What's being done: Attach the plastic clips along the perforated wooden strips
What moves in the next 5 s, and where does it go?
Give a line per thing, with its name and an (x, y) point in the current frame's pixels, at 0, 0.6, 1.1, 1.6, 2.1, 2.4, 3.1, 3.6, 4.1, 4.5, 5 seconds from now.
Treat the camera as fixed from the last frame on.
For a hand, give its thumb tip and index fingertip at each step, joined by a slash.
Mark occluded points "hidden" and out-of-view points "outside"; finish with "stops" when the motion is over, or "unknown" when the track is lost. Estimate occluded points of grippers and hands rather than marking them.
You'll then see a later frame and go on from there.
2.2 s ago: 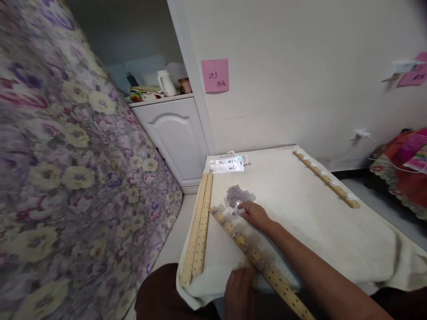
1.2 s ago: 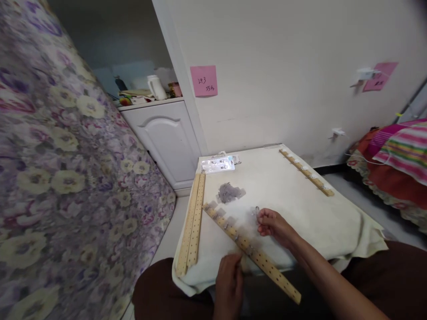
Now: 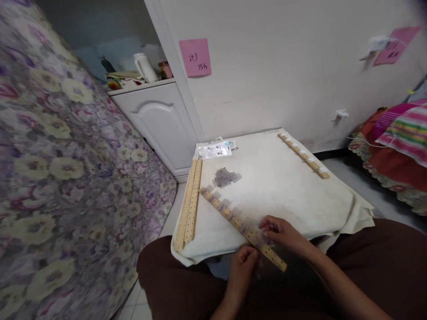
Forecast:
clear plastic clip: (262, 233) (258, 235) (259, 236) (258, 236) (258, 236) (259, 236) (259, 237) (259, 239) (260, 239) (259, 240) (260, 244)
left hand: (259, 249)/(259, 259) (256, 245)/(259, 251) (255, 243)/(261, 250) (255, 241)/(261, 251) (256, 241)/(261, 251) (256, 241)/(261, 251) (255, 240)/(260, 258) (253, 242)/(259, 256) (254, 241)/(259, 255) (254, 241)/(259, 259) (253, 243)/(259, 262)
right hand: (264, 235)/(261, 231) (263, 235)/(259, 231) (263, 235)/(260, 231) (264, 236)/(260, 232) (264, 236)/(260, 232) (264, 236)/(260, 233) (263, 237)/(259, 231) (265, 233)/(263, 230) (263, 237)/(262, 231) (263, 239)/(261, 231) (273, 238)/(273, 236)

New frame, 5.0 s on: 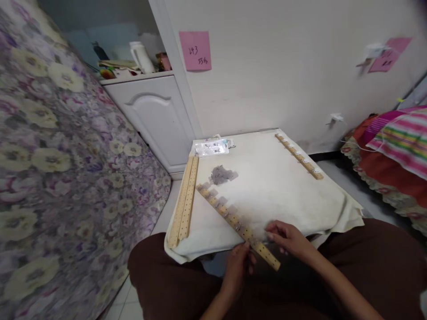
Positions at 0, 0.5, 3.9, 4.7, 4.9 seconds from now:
perforated wooden strip with clips: (236, 225) (236, 225) (278, 155) (286, 157) (280, 159)
right hand: (268, 236)/(267, 234) (269, 258)/(267, 258) (291, 173)/(295, 175) (297, 177)/(299, 177) (284, 189)/(284, 187)

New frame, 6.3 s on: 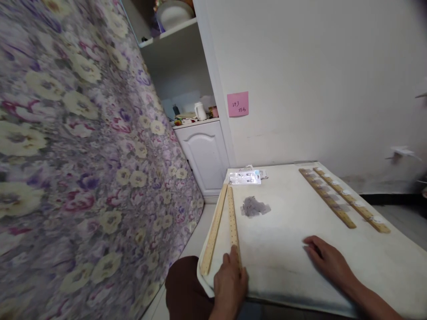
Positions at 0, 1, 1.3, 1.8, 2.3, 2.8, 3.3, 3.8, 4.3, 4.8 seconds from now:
perforated wooden strip: (234, 227) (240, 233) (254, 245) (271, 244) (263, 230) (250, 207) (240, 208) (240, 206) (243, 202) (237, 201)
clear plastic clip: hidden hidden hidden hidden hidden hidden (263, 205) (261, 205) (258, 207) (241, 214)
left hand: (241, 270)/(234, 248) (240, 267)/(240, 251) (238, 260)/(237, 244) (235, 232)/(229, 218) (233, 221)/(231, 211) (233, 218)/(231, 211) (233, 218)/(231, 212) (232, 218)/(231, 212) (230, 217)/(229, 211) (238, 218)/(237, 213)
right hand: (305, 248)/(304, 245) (260, 265)/(253, 245) (303, 294)/(284, 268) (334, 297)/(320, 271) (303, 248)/(300, 247) (272, 251)/(267, 238) (261, 239)/(261, 235) (265, 207)/(267, 208) (263, 209)/(265, 211) (251, 216)/(250, 218)

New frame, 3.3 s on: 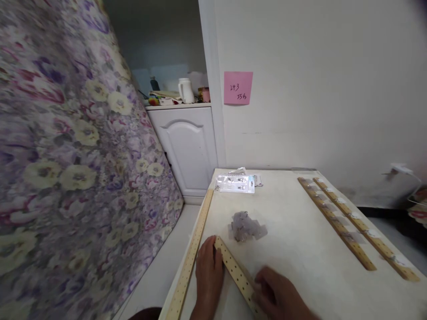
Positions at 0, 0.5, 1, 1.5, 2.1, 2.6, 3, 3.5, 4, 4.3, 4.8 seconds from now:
perforated wooden strip: (244, 286) (240, 280) (244, 283) (245, 289) (240, 282) stops
clear plastic clip: (262, 231) (259, 229) (258, 240) (232, 249) (218, 247) (219, 245) stops
left hand: (218, 248)/(217, 237) (218, 248)/(216, 236) (216, 250)/(215, 239) (227, 257)/(225, 243) (217, 254)/(214, 243) (218, 253)/(216, 241) (217, 252)/(218, 244) stops
right hand: (259, 290)/(258, 282) (264, 234)/(265, 234) (265, 242)/(266, 245) (247, 253)/(244, 257) (228, 250)/(224, 245) (231, 243)/(225, 242) stops

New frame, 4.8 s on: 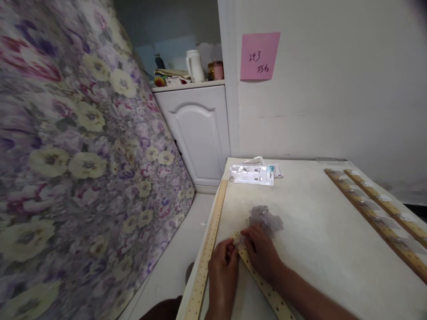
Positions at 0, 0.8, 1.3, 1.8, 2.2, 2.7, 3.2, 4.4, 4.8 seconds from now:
perforated wooden strip: (265, 284) (266, 287) (266, 287) (265, 287) (264, 285) (264, 283) (269, 289) (275, 298) (276, 299)
clear plastic clip: hidden hidden hidden hidden hidden (259, 227) (289, 229) (257, 265) (252, 260)
left hand: (236, 249)/(235, 241) (236, 250)/(238, 243) (236, 248)/(239, 245) (235, 249)/(238, 244) (234, 248)/(234, 241) (236, 246)/(234, 240) (235, 248)/(232, 240) (257, 281)/(251, 265) (251, 269)/(247, 260)
right hand: (249, 240)/(242, 237) (249, 239)/(241, 237) (246, 245)/(239, 242) (246, 245)/(238, 237) (265, 233)/(258, 226) (264, 226)/(261, 229) (298, 229)/(294, 231) (266, 257)/(262, 249) (262, 256)/(258, 249)

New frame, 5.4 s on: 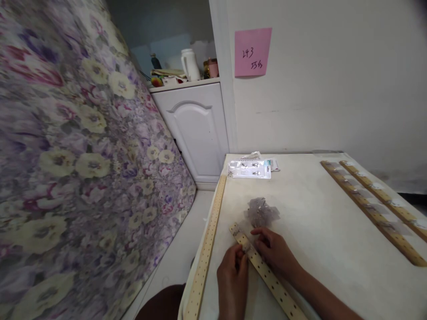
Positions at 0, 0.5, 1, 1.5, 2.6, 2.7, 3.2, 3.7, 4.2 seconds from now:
perforated wooden strip: (270, 277) (270, 278) (269, 278) (269, 277) (268, 277) (268, 276) (268, 278) (272, 283) (276, 287)
left hand: (245, 255)/(245, 248) (244, 255)/(243, 247) (242, 279)/(246, 256) (244, 277)/(248, 256) (242, 278)/(249, 257) (242, 277)/(249, 257) (243, 277)/(251, 257) (243, 278)/(250, 257) (254, 295)/(258, 271)
right hand: (259, 243)/(252, 235) (260, 243)/(253, 236) (260, 243)/(253, 237) (260, 244)/(253, 237) (260, 243)/(254, 237) (259, 243)/(253, 237) (253, 245)/(251, 236) (261, 240)/(258, 234) (278, 254)/(277, 259)

